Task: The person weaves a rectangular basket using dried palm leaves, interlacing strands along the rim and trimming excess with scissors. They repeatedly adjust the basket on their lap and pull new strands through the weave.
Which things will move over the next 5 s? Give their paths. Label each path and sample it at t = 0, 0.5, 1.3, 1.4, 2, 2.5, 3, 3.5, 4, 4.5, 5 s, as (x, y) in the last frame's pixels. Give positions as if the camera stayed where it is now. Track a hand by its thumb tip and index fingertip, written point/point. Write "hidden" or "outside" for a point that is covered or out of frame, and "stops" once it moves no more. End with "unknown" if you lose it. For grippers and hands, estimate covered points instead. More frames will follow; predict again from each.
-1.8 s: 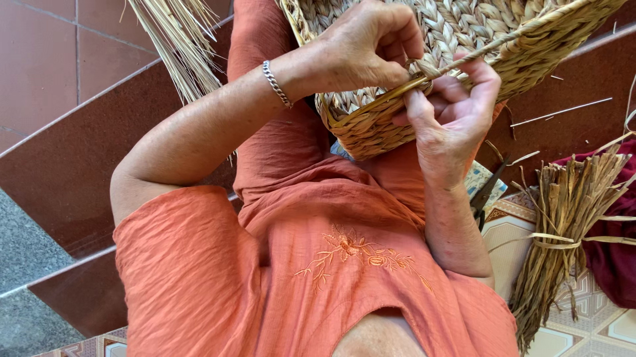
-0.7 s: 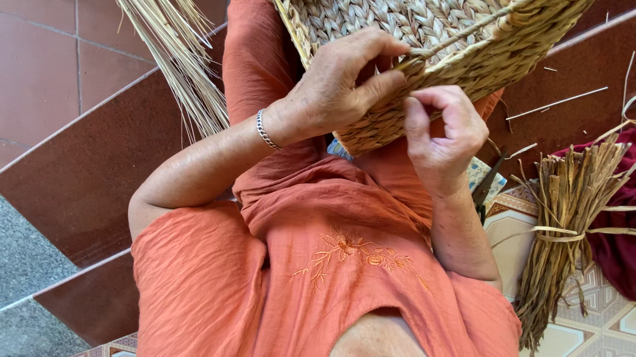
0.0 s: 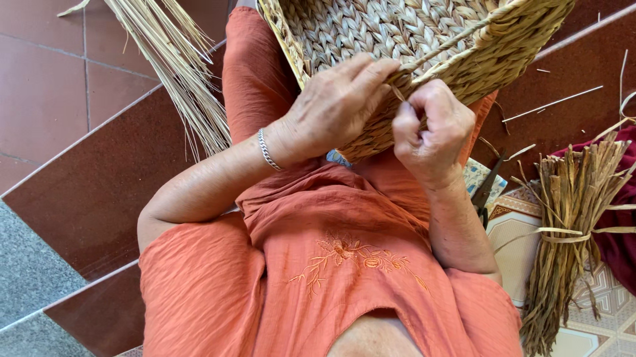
rectangular woven basket: (412, 55) (378, 80) (378, 36) (379, 35) (354, 28) (353, 34) (357, 30) (363, 26) (365, 28) (367, 28) (371, 28)
left hand: (377, 92)/(392, 59) (365, 106)/(376, 78) (315, 73)/(322, 59) (312, 73)/(319, 59) (297, 71)/(302, 49) (299, 70)/(305, 52) (300, 70)/(306, 50) (305, 70)/(310, 50) (312, 75)/(317, 53) (317, 74)/(319, 52) (321, 76)/(325, 55)
right hand: (409, 100)/(412, 107) (394, 141)/(429, 128) (458, 159)/(470, 154) (474, 169)/(490, 163) (480, 222)/(488, 216) (489, 215)/(508, 210) (510, 213)/(505, 213) (541, 199)/(539, 195) (530, 200)/(524, 202) (537, 193)/(545, 191) (548, 196)/(546, 193)

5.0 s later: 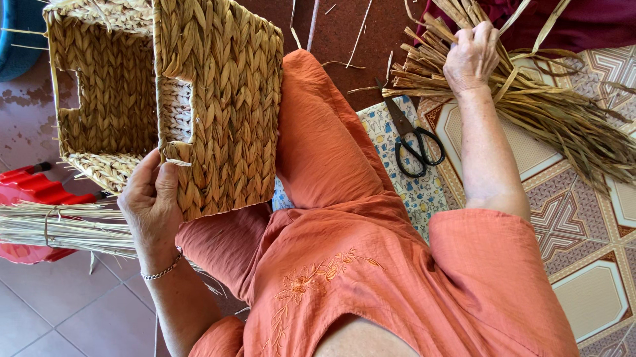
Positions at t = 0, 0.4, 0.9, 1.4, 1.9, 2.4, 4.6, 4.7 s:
rectangular woven basket: (167, 104) (168, 101) (168, 102) (169, 101) (169, 99) (168, 99) (174, 107) (184, 107)
left hand: (171, 163)/(164, 147) (171, 162)/(163, 146) (170, 161)/(164, 146) (167, 162)/(162, 148) (166, 163)/(161, 148) (169, 161)/(162, 147) (162, 129)/(139, 112) (161, 123)/(128, 104)
right hand: (463, 29)/(458, 30) (458, 35)/(461, 29) (462, 32)/(463, 28) (432, 72)/(435, 74) (473, 28)/(466, 22) (464, 31)/(465, 30) unknown

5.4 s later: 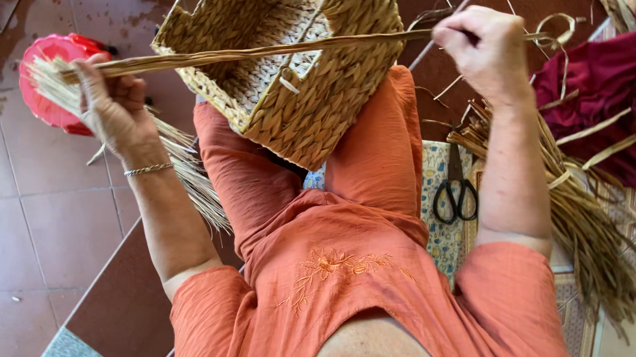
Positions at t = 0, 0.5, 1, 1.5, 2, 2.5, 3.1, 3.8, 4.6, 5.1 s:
black-handled scissors: (455, 178) (455, 178) (453, 178) (454, 187) (445, 155) (435, 167) (471, 166) (454, 192) (434, 191) (434, 191)
long dried leaf strand: (288, 48) (273, 62) (267, 62) (271, 63) (305, 124) (294, 132) (309, 132) (316, 116) (366, 89) (400, 77)
left hand: (74, 65)/(97, 58) (148, 69)/(164, 68) (139, 68)/(153, 58) (201, 60)/(216, 60) (243, 111)/(258, 114) (223, 121)/(237, 123) (212, 120)/(221, 121) (261, 108)/(258, 97) (360, 95)/(358, 83) (383, 102)/(382, 87)
right hand: (441, 32)/(437, 35) (472, 99)/(464, 105) (449, 210)/(461, 196) (467, 202)/(438, 185) (492, 169)/(421, 150) (474, 173)/(414, 168) (469, 187)/(452, 154) (449, 203)/(440, 194) (430, 142)/(438, 137) (403, 76)/(409, 67)

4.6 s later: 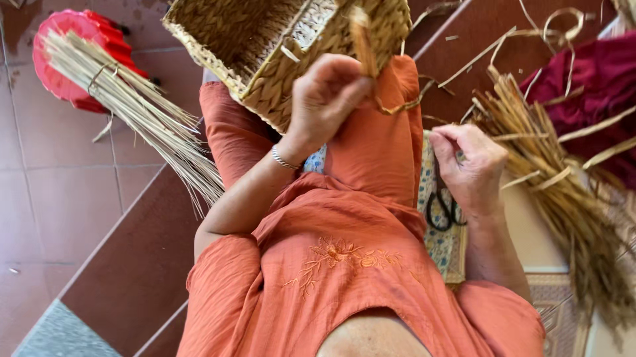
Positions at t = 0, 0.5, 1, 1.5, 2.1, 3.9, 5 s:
long dried leaf strand: (370, 74) (403, 60) (387, 52) (378, 57) (369, 66) (236, 66) (389, 70)
left hand: (364, 81)/(362, 67) (386, 86)/(385, 71) (375, 66)/(373, 43) (365, 75)/(361, 59) (361, 78)/(360, 63) (95, 94)/(110, 78) (284, 171)/(290, 158)
right hand: (432, 133)/(440, 128) (406, 57)/(413, 49) (390, 60)/(396, 54) (388, 64)/(387, 58) (376, 64)/(380, 61) unknown

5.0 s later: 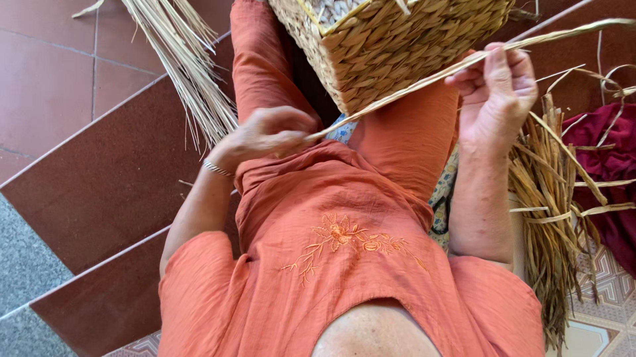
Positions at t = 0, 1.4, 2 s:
long dried leaf strand: (457, 67) (424, 112) (423, 113)
left hand: (300, 136)/(310, 123) (371, 139)/(381, 122) (375, 134)/(375, 136)
right hand: (500, 50)/(491, 52) (395, 131)/(400, 113) (393, 136)/(397, 118)

